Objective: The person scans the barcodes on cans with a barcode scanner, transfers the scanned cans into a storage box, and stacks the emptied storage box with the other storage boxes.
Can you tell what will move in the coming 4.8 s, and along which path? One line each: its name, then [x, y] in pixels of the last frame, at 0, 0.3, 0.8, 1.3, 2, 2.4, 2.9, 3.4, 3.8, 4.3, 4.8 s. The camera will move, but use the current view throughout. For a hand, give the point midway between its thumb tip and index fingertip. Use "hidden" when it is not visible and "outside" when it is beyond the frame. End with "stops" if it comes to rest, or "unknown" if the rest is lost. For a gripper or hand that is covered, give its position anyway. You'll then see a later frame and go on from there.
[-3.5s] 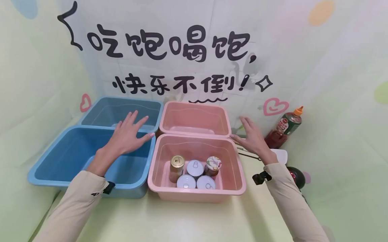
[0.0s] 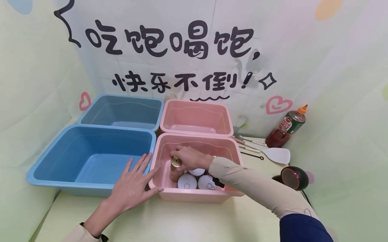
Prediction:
gold-lidded honey jar: [176, 168] [176, 168] [176, 166] [177, 160] [191, 147] [211, 139] [247, 135] [272, 149] [274, 162] [275, 169] [275, 170]
right hand: [173, 167] [173, 167] [174, 163] [176, 156] [193, 140] [215, 132] [254, 125] [282, 138] [286, 151] [288, 159] [288, 160]

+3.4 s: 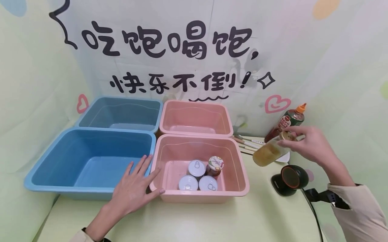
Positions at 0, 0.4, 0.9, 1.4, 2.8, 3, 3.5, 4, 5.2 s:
gold-lidded honey jar: [273, 149] [274, 162] [275, 168] [276, 170] [268, 138] [262, 132] [249, 122] [233, 113] [203, 122]
right hand: [283, 137] [286, 151] [288, 158] [288, 159] [276, 126] [270, 120] [254, 107] [236, 101] [201, 113]

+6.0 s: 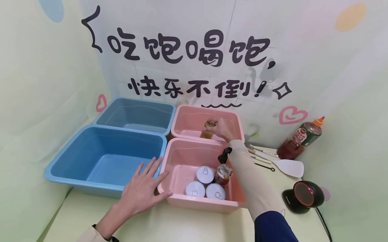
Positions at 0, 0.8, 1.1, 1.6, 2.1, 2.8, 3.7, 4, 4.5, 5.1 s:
right hand: [205, 127] [203, 130] [201, 131] [202, 130] [200, 131] [202, 128] [213, 124] [215, 138] [216, 162] [221, 178]

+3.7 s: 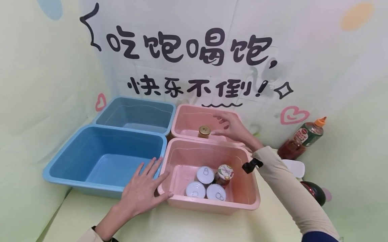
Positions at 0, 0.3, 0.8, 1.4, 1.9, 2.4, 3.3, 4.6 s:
jar with patterned lid and pink label: [224, 175] [224, 175] [224, 175] [221, 175] [222, 175] [221, 174] [234, 161] [285, 171]
right hand: [213, 124] [216, 139] [216, 163] [221, 178] [222, 178] [222, 176] [236, 154] [297, 162]

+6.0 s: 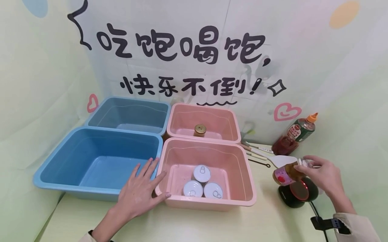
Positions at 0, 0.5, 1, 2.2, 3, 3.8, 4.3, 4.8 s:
jar with patterned lid and pink label: [290, 173] [283, 149] [261, 132] [221, 124] [216, 130] [215, 133] stops
right hand: [302, 163] [293, 138] [267, 121] [221, 115] [213, 128] [212, 132] stops

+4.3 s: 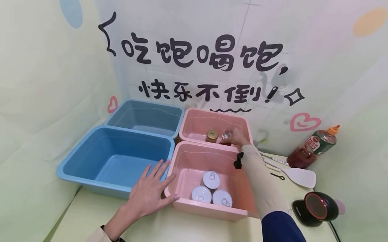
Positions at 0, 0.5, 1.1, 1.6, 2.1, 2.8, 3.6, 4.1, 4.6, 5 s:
right hand: [223, 138] [223, 140] [222, 140] [225, 132] [229, 125] [210, 160] [210, 181] [208, 184] [208, 183] [208, 180]

